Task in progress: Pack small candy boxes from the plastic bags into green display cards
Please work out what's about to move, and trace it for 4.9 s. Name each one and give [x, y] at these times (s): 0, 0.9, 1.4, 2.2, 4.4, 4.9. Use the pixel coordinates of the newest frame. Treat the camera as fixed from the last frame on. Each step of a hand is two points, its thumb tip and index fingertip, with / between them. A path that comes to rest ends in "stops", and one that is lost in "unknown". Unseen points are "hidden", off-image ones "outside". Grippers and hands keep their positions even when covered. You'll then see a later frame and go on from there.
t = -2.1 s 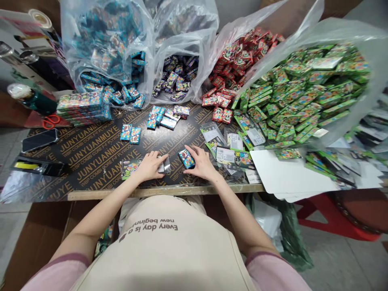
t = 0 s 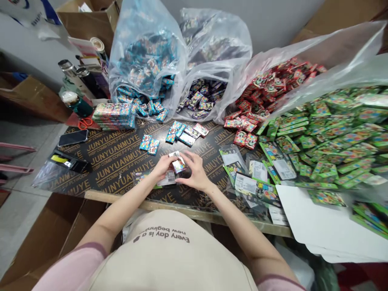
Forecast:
green display card in clear sleeve: [165, 171] [158, 175] [157, 177] [159, 177] [160, 183] [160, 183]
red candy box: [201, 129] [201, 129] [205, 130] [190, 173] hidden hidden
plastic bag of purple candy boxes: [207, 69] [207, 69] [207, 69] [207, 69] [210, 60] [210, 63]
left hand: [180, 157]/[181, 159] [166, 186]/[168, 158] [165, 187]/[169, 161] [167, 187]/[170, 160] [211, 66]/[215, 50] [207, 66]/[207, 62]
right hand: [176, 176]/[179, 153] [176, 187]/[180, 162] [208, 131]/[206, 129] [192, 179]/[190, 163] unknown

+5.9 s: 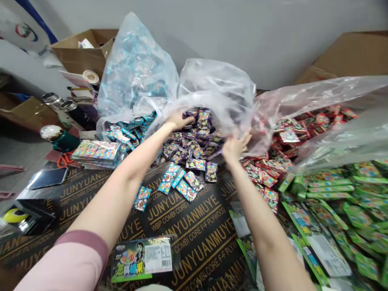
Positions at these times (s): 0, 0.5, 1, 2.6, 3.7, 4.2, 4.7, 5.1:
red candy box: hidden hidden hidden hidden hidden [242, 240] [202, 274] [207, 284]
plastic bag of blue candy boxes: [136, 85] [140, 90] [145, 92] [137, 102] stops
plastic bag of red candy boxes: [303, 125] [303, 125] [303, 125] [315, 133] [285, 153] stops
plastic bag of green candy boxes: [349, 186] [349, 186] [349, 186] [349, 186] outside outside stops
right hand: [229, 138]/[238, 128] [154, 136]/[150, 136] [153, 121]/[161, 108] [277, 144]/[278, 142] [300, 219]/[312, 200] [238, 252]/[248, 222] [198, 279]/[213, 248] outside/[207, 260]

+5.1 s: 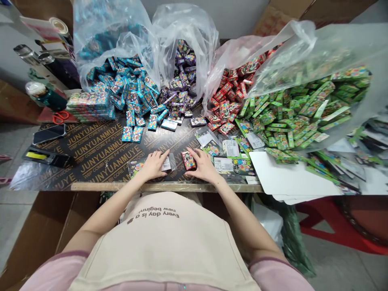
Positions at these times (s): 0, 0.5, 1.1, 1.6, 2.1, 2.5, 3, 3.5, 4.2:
red candy box: [189, 160] [180, 160] [178, 159] hidden hidden hidden hidden hidden [168, 157]
green candy box: hidden hidden hidden [269, 149] [175, 152] [180, 153] [175, 159] [173, 156] [176, 158]
left hand: [165, 174]/[169, 151] [167, 175]/[168, 146] [172, 169]/[169, 141] [175, 163]/[172, 146] [178, 156]/[174, 159] [163, 171]/[163, 148] [162, 167]/[161, 141] [162, 171]/[163, 143] [162, 170]/[158, 138]
right hand: [186, 171]/[187, 149] [178, 172]/[178, 150] [181, 162]/[182, 145] [265, 148]/[261, 143] [177, 164]/[179, 138] [180, 162]/[181, 146] [179, 169]/[174, 147] [177, 166]/[174, 144] [176, 170]/[174, 148]

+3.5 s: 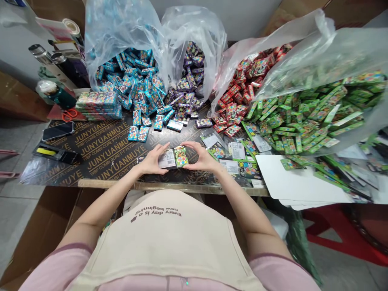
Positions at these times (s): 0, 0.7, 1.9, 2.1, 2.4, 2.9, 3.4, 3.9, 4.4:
green display card in clear sleeve: [160, 161] [161, 159] [164, 162] [164, 162] [155, 156] [163, 156] [165, 158] [170, 160] [186, 141]
red candy box: hidden [175, 157] [174, 160] [174, 158] [165, 154] [173, 153] [185, 147] [196, 142] [208, 137]
green candy box: [181, 156] [184, 159] [182, 162] [183, 165] [189, 152] [184, 152] stops
left hand: [168, 171]/[171, 143] [169, 170]/[166, 138] [172, 174]/[170, 142] [173, 172]/[168, 140] [165, 165]/[154, 134] [172, 165]/[159, 139] [177, 165]/[160, 141] [179, 152]/[168, 133] [160, 156]/[158, 147]
right hand: [184, 167]/[182, 144] [184, 170]/[183, 149] [184, 173]/[175, 152] [186, 174]/[176, 153] [189, 160]/[190, 144] [168, 162]/[169, 146] [172, 158]/[168, 146] [180, 142]/[177, 140] [203, 142]/[206, 138]

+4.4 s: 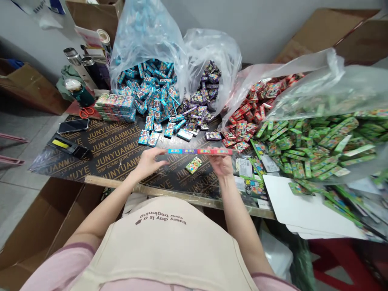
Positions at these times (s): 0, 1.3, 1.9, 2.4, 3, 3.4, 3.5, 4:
green display card in clear sleeve: [197, 151] [171, 160] [164, 168] [152, 169] [161, 167] [165, 164] [165, 163] [172, 157]
red candy box: [223, 151] hidden [179, 170] [190, 147] stops
green candy box: [193, 165] [193, 165] [193, 165] [201, 163] [198, 169] [202, 166] [203, 166] [190, 155]
left hand: [171, 162]/[169, 153] [168, 170]/[160, 146] [170, 175]/[177, 158] [166, 178]/[165, 159] [173, 179]/[176, 157] [173, 177]/[178, 154] [173, 176]/[178, 153] [182, 168]/[178, 144]
right hand: [214, 155]/[217, 151] [184, 163]/[186, 157] [186, 173]/[185, 172] [191, 169]/[198, 149] [189, 179]/[184, 160] [193, 175]/[188, 154] [194, 175]/[189, 153] [188, 163]/[194, 140]

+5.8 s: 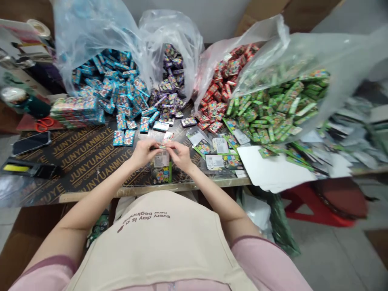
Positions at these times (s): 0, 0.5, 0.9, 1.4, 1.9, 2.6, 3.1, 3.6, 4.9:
green display card in clear sleeve: [161, 164] [154, 159] [152, 162] [150, 155] stops
white sticker sheet: [241, 173] hidden hidden hidden [245, 168] [250, 177] [300, 164] [184, 158] [170, 172]
green display card in clear sleeve: [222, 162] [222, 162] [222, 162] [222, 162] [229, 160] [227, 166] [221, 176] [220, 170] [220, 170]
left hand: [164, 150]/[163, 150] [152, 142]/[152, 141] [167, 144]/[165, 142] [214, 175]/[219, 165] [218, 164]/[222, 154] [223, 157]/[214, 158] [221, 156]/[218, 158] [178, 168]/[176, 164] [161, 155]/[158, 158]
right hand: [166, 150]/[162, 148] [235, 160]/[234, 159] [239, 173]/[246, 176] [241, 174]/[247, 177] [246, 173]/[244, 175] [243, 189]/[240, 190] [282, 175]/[273, 170] [181, 177]/[177, 179] [183, 157]/[184, 160]

